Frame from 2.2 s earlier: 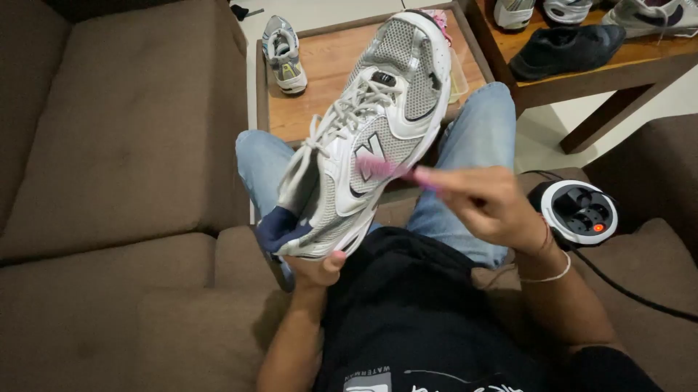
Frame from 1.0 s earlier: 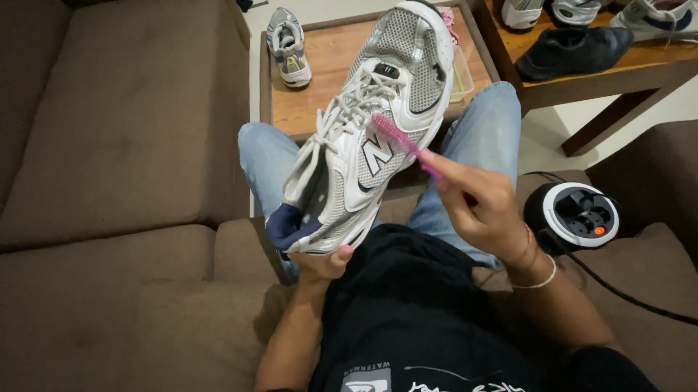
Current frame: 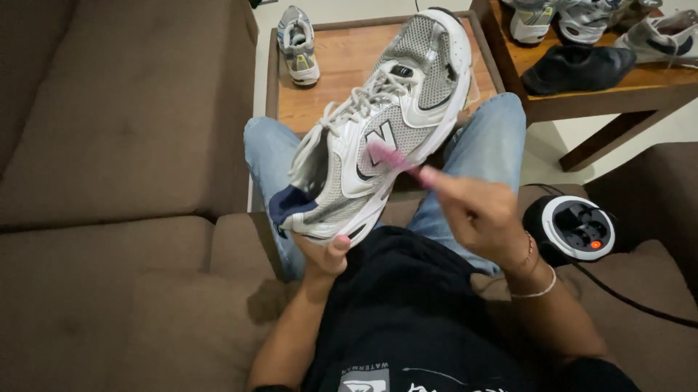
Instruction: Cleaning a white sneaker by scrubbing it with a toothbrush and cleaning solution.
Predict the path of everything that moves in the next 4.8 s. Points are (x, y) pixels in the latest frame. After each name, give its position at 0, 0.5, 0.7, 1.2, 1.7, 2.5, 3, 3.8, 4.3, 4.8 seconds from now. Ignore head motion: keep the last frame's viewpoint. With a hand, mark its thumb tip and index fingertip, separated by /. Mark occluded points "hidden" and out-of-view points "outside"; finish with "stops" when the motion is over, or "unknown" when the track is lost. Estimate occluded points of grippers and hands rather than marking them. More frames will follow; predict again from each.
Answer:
white and grey New Balance sneaker: (384, 135) (393, 135) (399, 140) (397, 136) (409, 151) (380, 131) (393, 138) (394, 140) (367, 134) (350, 128)
pink toothbrush: (414, 171) (415, 184) (418, 189) (409, 169) (414, 191) (412, 171) (412, 178) (399, 177) (451, 162) (425, 158)
left hand: (359, 238)/(314, 193) (362, 222)/(321, 186) (366, 233)/(322, 188) (357, 219)/(326, 173) (331, 219)/(316, 171) (290, 189)/(304, 158) (316, 191)/(311, 160) (316, 193)/(306, 159) (287, 199)/(288, 158) (274, 200)/(276, 166)
right hand: (440, 187)/(415, 165) (444, 196)/(421, 181) (446, 202)/(422, 186) (438, 186)/(414, 169) (453, 199)/(418, 190) (455, 186)/(413, 172) (450, 188)/(416, 179) (436, 190)/(406, 177) (484, 183)/(465, 167) (441, 178)/(418, 160)

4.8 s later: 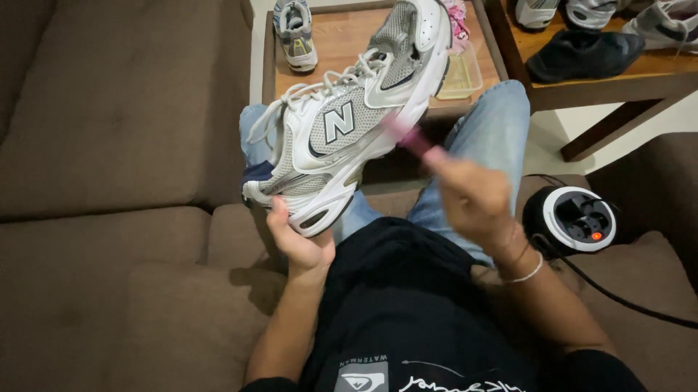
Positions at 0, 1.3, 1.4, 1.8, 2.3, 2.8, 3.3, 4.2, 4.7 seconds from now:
white and grey New Balance sneaker: (349, 119) (360, 130) (358, 134) (358, 135) (354, 130) (353, 127) (351, 124) (353, 120) (355, 119)
pink toothbrush: (426, 151) (481, 112) (482, 123) (485, 130) (472, 136) (455, 152) (426, 166) (398, 177) (392, 175)
left hand: (270, 194)/(272, 159) (273, 201)/(268, 161) (276, 209)/(280, 170) (275, 208)/(278, 164) (274, 200)/(268, 160) (276, 199)/(270, 159) (271, 197)/(272, 158) (280, 199)/(284, 165) (278, 197)/(283, 165)
right hand: (442, 172)/(419, 153) (501, 141)/(487, 125) (502, 152)/(493, 128) (511, 152)/(499, 134) (497, 153)/(481, 141) (482, 166)/(464, 153) (456, 172)/(434, 166) (430, 184)/(404, 174) (419, 192)/(396, 176)

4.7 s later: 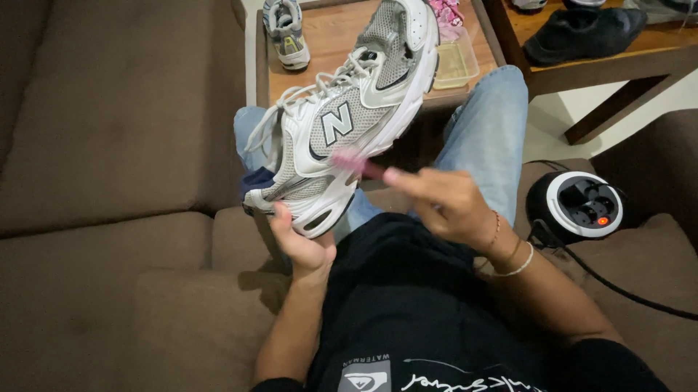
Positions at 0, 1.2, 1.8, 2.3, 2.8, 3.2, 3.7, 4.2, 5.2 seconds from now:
white and grey New Balance sneaker: (345, 118) (351, 128) (358, 151) (358, 151) (363, 147) (360, 145) (359, 145) (362, 145) (354, 139)
pink toothbrush: (382, 173) (444, 159) (494, 137) (502, 125) (513, 99) (494, 138) (488, 143) (508, 110) (493, 108)
left hand: (271, 201)/(275, 168) (274, 212)/(267, 167) (271, 216)/(278, 166) (271, 217)/(278, 168) (276, 214)/(279, 163) (275, 212)/(274, 166) (274, 212)/(273, 165) (275, 214)/(272, 164) (266, 205)/(266, 162)
right hand: (410, 189)/(386, 174) (477, 174)/(457, 160) (521, 158)/(507, 138) (527, 151)/(513, 131) (528, 128)/(520, 100) (518, 160)/(503, 137) (518, 163)/(498, 145) (527, 138)/(517, 114) (508, 133)/(493, 109)

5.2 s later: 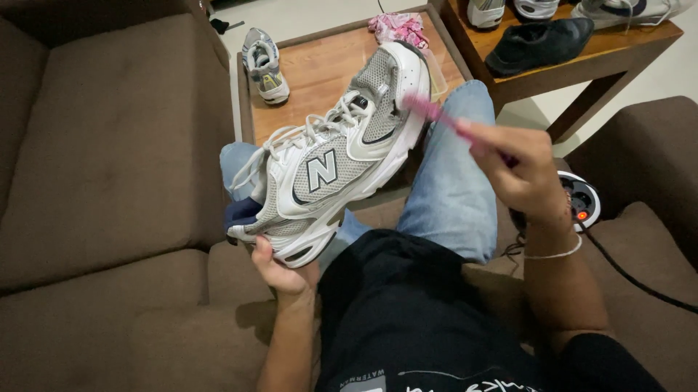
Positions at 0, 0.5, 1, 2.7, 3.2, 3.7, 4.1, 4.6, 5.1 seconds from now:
white and grey New Balance sneaker: (332, 163) (328, 157) (329, 150) (375, 148) (371, 152) (331, 174) (348, 184) (378, 176) (319, 179)
pink toothbrush: (453, 123) (417, 162) (397, 155) (461, 54) (446, 57) (430, 55) (414, 53) (484, 108) (426, 184)
left hand: (253, 235)/(250, 194) (261, 227)/(258, 191) (264, 227)/(268, 193) unknown
right hand: (470, 144)/(452, 124) (443, 171)/(423, 159) (428, 164)/(403, 152) (466, 97)/(431, 91) (449, 100)/(413, 90) (416, 94)/(374, 86) (441, 107)/(389, 92) (484, 131)/(478, 89) (464, 183)/(444, 178)

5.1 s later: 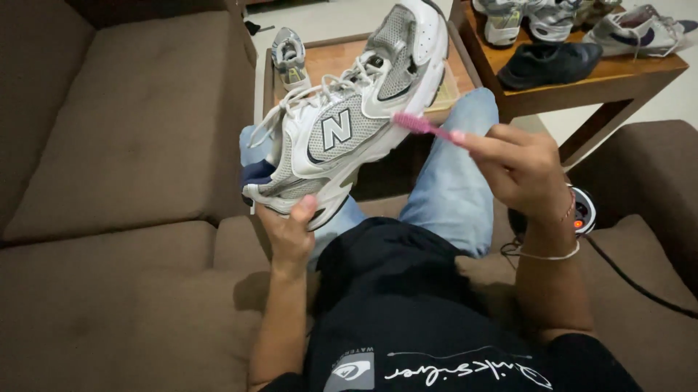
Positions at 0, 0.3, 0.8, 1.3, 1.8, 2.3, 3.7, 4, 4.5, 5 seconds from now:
white and grey New Balance sneaker: (347, 122) (355, 124) (354, 126) (346, 121) (348, 120) (348, 121) (347, 123) (343, 120) (347, 122) (360, 136)
pink toothbrush: (445, 134) (438, 135) (447, 126) (465, 91) (446, 140) (458, 99) (458, 111) (444, 101) (423, 128) (464, 125)
left hand: (310, 193)/(270, 156) (320, 197)/(281, 157) (312, 198)/(281, 160) (305, 190)/(275, 151) (307, 184)/(290, 150) (306, 189)/(278, 150) (306, 194)/(272, 152) (300, 192)/(271, 152) (303, 190)/(274, 151) (314, 201)/(275, 158)
right hand: (480, 136)/(463, 125) (470, 141)/(448, 135) (473, 134)/(450, 126) (485, 112)/(467, 97) (475, 147)/(460, 132) (483, 123)/(469, 106) (483, 135)/(468, 118) (469, 129)/(445, 118) (455, 140)/(434, 133) (492, 130)/(481, 116)

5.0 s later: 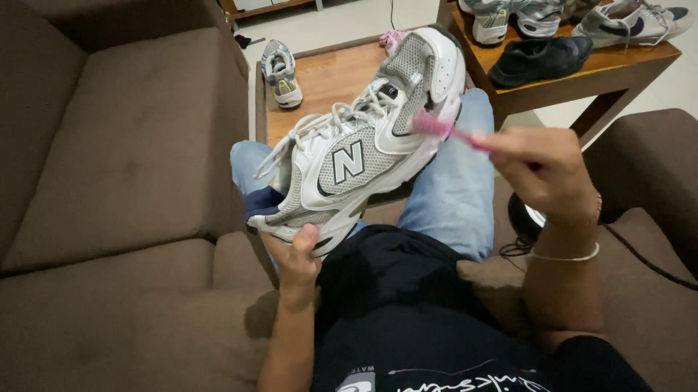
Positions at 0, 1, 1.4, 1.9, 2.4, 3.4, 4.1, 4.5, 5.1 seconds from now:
white and grey New Balance sneaker: (357, 152) (344, 152) (332, 134) (302, 128) (319, 148) (322, 139) (336, 151) (335, 156) (335, 147)
pink toothbrush: (464, 136) (479, 93) (420, 142) (442, 87) (425, 97) (423, 72) (440, 117) (459, 102) (450, 119)
left hand: (313, 223)/(271, 181) (302, 221)/(264, 183) (297, 206)/(265, 173) (279, 189)/(261, 172) (300, 194)/(288, 184) (301, 189)/(291, 177) (299, 210)/(273, 178) (296, 216)/(276, 178) (302, 213)/(269, 179)
right hand: (493, 139)/(480, 126) (501, 123)/(488, 102) (455, 142)/(434, 132) (451, 110)/(434, 94) (430, 102)/(422, 91) (421, 75)/(409, 52) (471, 123)/(452, 109) (485, 123)/(467, 110) (476, 133)/(460, 122)

